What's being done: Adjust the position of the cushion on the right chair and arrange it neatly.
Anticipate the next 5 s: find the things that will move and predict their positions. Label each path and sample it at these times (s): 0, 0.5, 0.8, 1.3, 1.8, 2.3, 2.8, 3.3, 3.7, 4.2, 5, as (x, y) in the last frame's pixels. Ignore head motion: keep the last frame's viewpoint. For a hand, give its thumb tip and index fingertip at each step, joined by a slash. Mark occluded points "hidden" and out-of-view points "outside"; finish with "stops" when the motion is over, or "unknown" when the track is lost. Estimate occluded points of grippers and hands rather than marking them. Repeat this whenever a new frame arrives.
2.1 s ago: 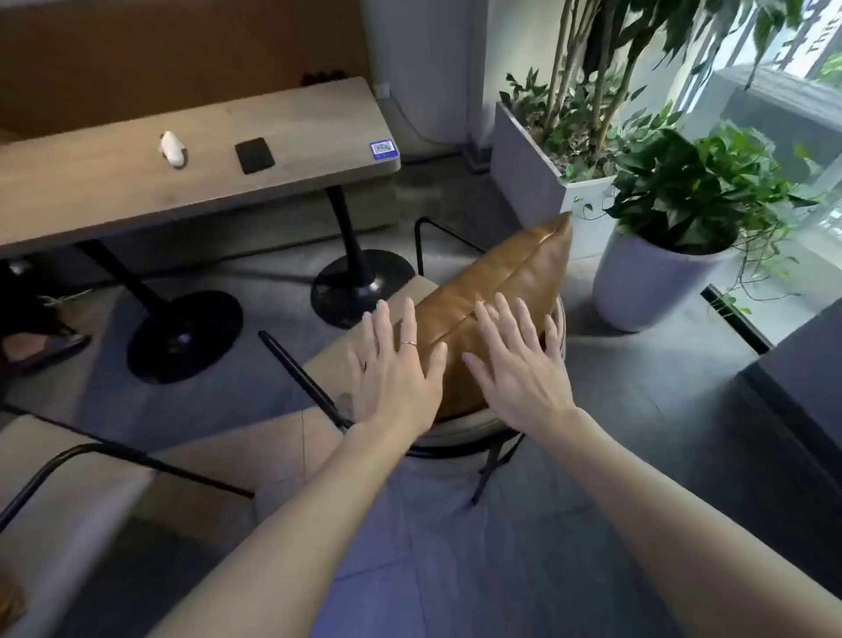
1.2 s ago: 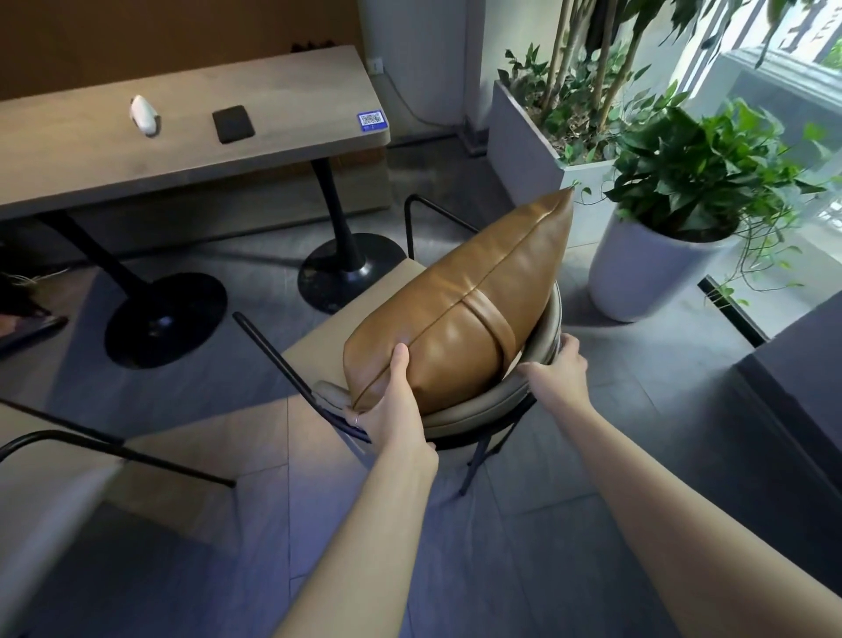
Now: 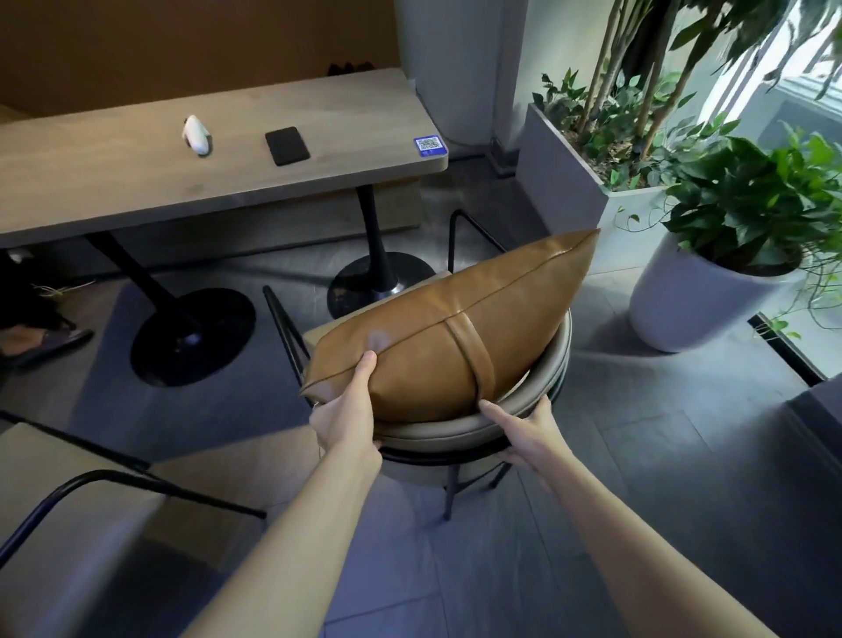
grey padded chair with black metal frame: (434, 414) (431, 401) (407, 391) (374, 363) (350, 349) (379, 350) (350, 356) (352, 360) (351, 355) (346, 356) (372, 343)
brown leather cushion: (450, 335) (452, 324) (427, 317) (385, 292) (358, 276) (348, 269) (330, 286) (324, 288) (325, 281) (317, 281) (342, 269)
left hand: (376, 348)/(349, 388) (372, 334)/(348, 371) (338, 312)/(312, 349) (289, 270)/(268, 308) (225, 267)/(246, 291) (328, 249)/(325, 239) (425, 309)/(403, 220) (419, 312)/(406, 227) (428, 304)/(412, 218) (428, 310)/(408, 218) (400, 301)/(393, 244)
right hand: (482, 399)/(520, 391) (478, 385)/(504, 384) (436, 365)/(490, 370) (379, 338)/(431, 356) (339, 313)/(411, 331) (421, 307)/(458, 315) (429, 285)/(462, 276) (426, 288)/(457, 283) (432, 279)/(458, 272) (432, 272)/(460, 264) (432, 309)/(450, 293)

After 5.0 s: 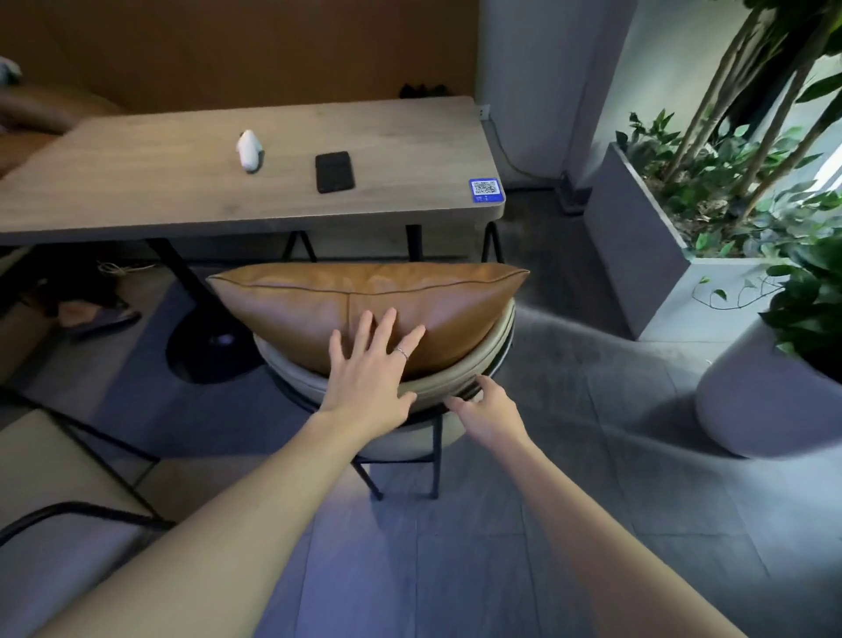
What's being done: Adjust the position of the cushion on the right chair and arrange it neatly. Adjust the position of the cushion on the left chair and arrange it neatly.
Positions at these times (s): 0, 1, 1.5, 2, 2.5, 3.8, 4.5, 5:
grey padded chair with black metal frame: (388, 392) (416, 366) stops
brown leather cushion: (368, 309) (411, 299) stops
grey padded chair with black metal frame: (59, 520) (59, 520) (59, 520) outside outside outside outside outside

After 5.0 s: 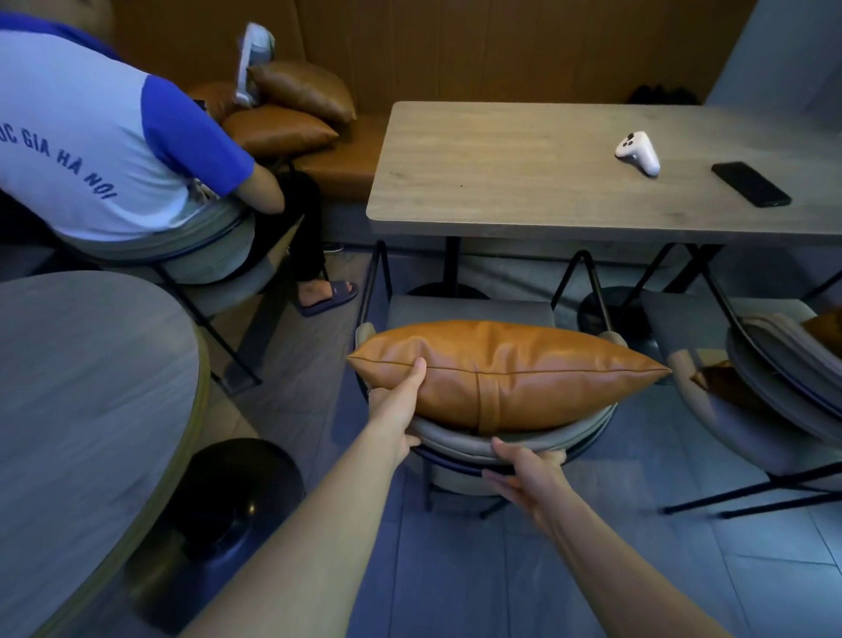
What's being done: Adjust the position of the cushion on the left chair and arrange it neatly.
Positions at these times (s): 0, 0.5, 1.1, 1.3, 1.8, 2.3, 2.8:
grey padded chair with black metal frame: (484, 421) (474, 405) (474, 402) (473, 406) (483, 412) stops
brown leather cushion: (500, 374) (480, 353) (481, 354) (479, 361) (497, 368) stops
left hand: (424, 355)/(394, 381) (408, 340)/(378, 363) (408, 339)/(379, 364) (404, 347)/(376, 369) (420, 355)/(394, 378) (430, 352)/(402, 374) (428, 350)/(399, 371)
right hand: (485, 440)/(533, 439) (467, 416)/(518, 424) (426, 424)/(452, 411) (425, 433)/(451, 425) (440, 441)/(460, 424) (449, 439)/(467, 419) (449, 439)/(466, 418)

